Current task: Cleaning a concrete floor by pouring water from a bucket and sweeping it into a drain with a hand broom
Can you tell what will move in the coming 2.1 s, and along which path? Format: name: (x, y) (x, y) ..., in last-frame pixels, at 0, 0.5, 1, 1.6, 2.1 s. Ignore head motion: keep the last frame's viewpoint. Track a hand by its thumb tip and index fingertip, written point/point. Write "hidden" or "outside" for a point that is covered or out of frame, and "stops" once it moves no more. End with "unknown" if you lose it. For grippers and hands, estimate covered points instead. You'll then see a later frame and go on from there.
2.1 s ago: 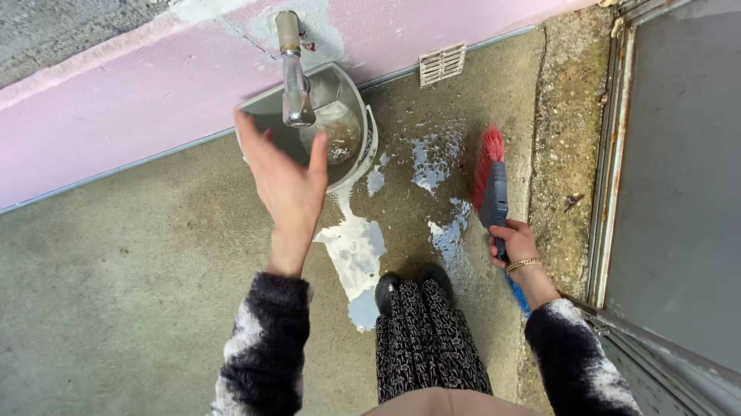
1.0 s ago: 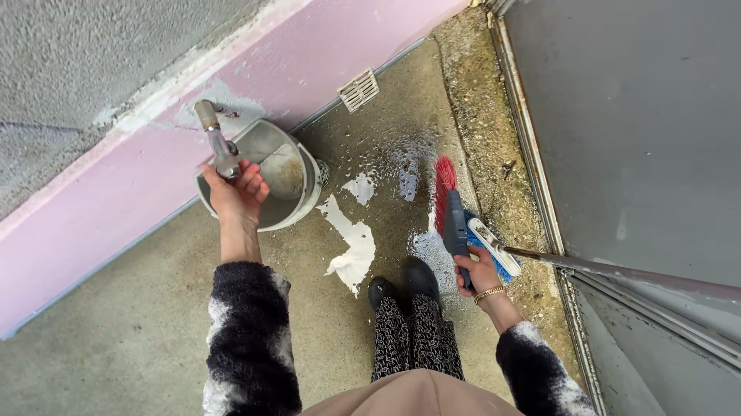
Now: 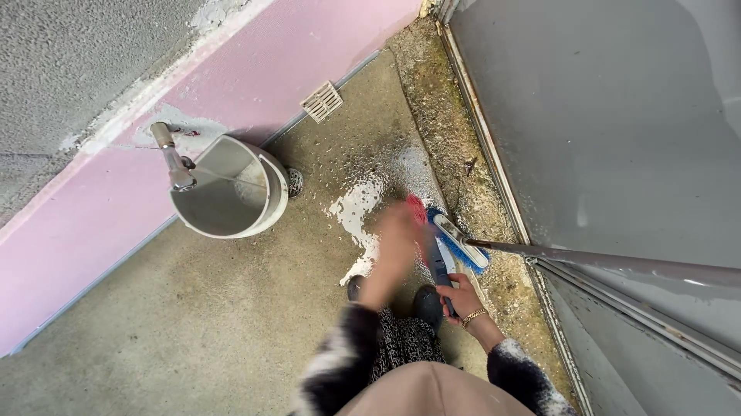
red-bristled hand broom: (433, 252) (431, 241) (414, 220) (407, 162) (412, 150)
long-handled broom with blue bristles: (459, 240) (458, 249) (396, 100) (381, 41) (364, 34)
left hand: (423, 226)/(416, 211) (581, 261)/(570, 242) (467, 11)/outside outside outside
right hand: (438, 286)/(447, 278) (440, 291)/(448, 278) (428, 257)/(432, 245) (422, 208)/(425, 201) (427, 196)/(433, 189)

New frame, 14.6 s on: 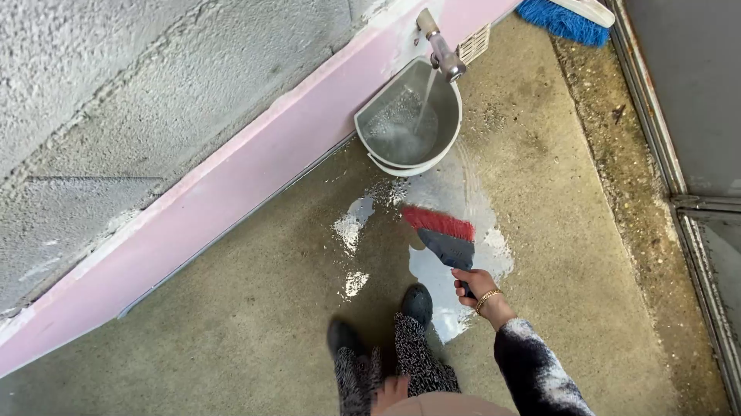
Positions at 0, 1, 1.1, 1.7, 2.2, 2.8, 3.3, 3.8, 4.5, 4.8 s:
red-bristled hand broom: (447, 245) (469, 219) (464, 218) (462, 215) (457, 216) (494, 168) (478, 160) (494, 161) (467, 230) (432, 272)
gray plastic bucket: (409, 119) (409, 119) (409, 119) (409, 119) (409, 119) (409, 119) (378, 103) (413, 104) (361, 270) (323, 320)
chrome tap handle: (448, 60) (403, 83) (403, 80) (398, 82) (400, 76) (399, 70) (399, 70) (399, 70) (399, 70) hidden
left hand: (412, 394)/(405, 382) (424, 90)/(401, 81) (438, 77)/(408, 87) (434, 81)/(402, 92) (429, 77)/(424, 86) (365, 175)/(350, 186) (335, 157)/(325, 159) (377, 165)/(370, 167) (343, 319)/(331, 328) (309, 365)/(305, 369)
right hand: (452, 271)/(460, 277) (467, 247)/(473, 254) (463, 247)/(469, 253) (461, 242)/(463, 247) (457, 243)/(459, 249) (461, 213)/(466, 222) (455, 209)/(460, 215) (458, 217)/(468, 219) (465, 281)/(469, 284) (441, 308)/(447, 312)

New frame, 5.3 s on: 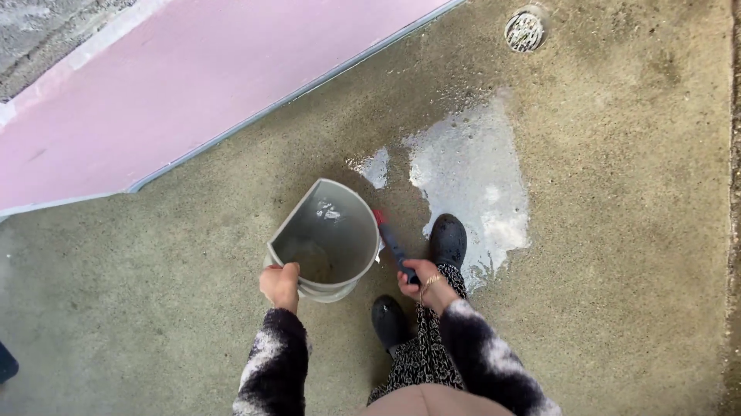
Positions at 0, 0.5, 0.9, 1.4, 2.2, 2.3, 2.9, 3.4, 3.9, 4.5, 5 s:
red-bristled hand broom: (393, 243) (449, 170) (442, 213) (439, 191) (412, 139) (417, 140) (429, 179) (455, 130) (461, 137) (468, 136) (389, 108)
gray plastic bucket: (326, 237) (336, 218) (328, 218) (331, 176) (340, 147) (342, 148) (347, 131) (363, 153) (379, 158) (374, 169) (348, 149)
left hand: (296, 273)/(290, 272) (308, 257)/(305, 259) (303, 273)/(297, 269) (317, 227)/(289, 218) (354, 205)/(335, 202) (362, 210)/(350, 203) (359, 209)/(340, 205) (377, 218)/(359, 213) (390, 222)/(371, 215) (364, 254)/(347, 241) (351, 244)/(328, 238)
right hand: (404, 264)/(405, 269) (471, 184)/(471, 191) (455, 249)/(459, 249) (442, 232)/(452, 228) (387, 192)/(411, 183) (388, 191)/(412, 182) (448, 188)/(446, 199) (479, 155)/(480, 163) (475, 166)/(478, 173) (489, 139)/(493, 142) (396, 116)/(404, 116)

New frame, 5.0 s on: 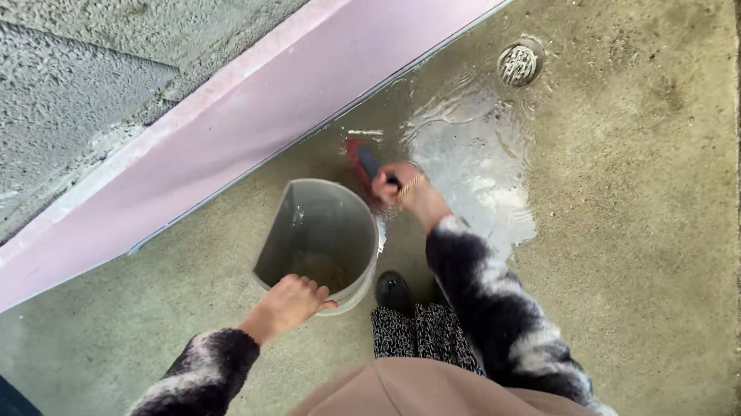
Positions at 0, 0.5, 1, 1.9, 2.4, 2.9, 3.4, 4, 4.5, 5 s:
red-bristled hand broom: (369, 168) (391, 122) (412, 111) (486, 200) (450, 260) (456, 205) (481, 191) (408, 148) (473, 159) (481, 192)
gray plastic bucket: (317, 244) (300, 246) (310, 257) (356, 237) (375, 247) (352, 255) (342, 257) (321, 260) (332, 261) (324, 270)
left hand: (334, 307)/(311, 302) (319, 307)/(297, 304) (323, 320)/(302, 312) (363, 294)/(343, 282) (382, 294)/(363, 280) (345, 317)/(333, 303) (332, 325)/(318, 312) (317, 336)/(304, 323) (322, 331)/(310, 319) (307, 342)/(297, 328)
right hand: (377, 175)/(384, 175) (400, 162)/(407, 161) (448, 107)/(456, 103) (507, 236)/(503, 243) (467, 278)/(471, 285) (475, 218)/(478, 225) (506, 196)/(507, 202) (434, 137)/(441, 131) (488, 193)/(489, 194) (496, 216)/(497, 222)

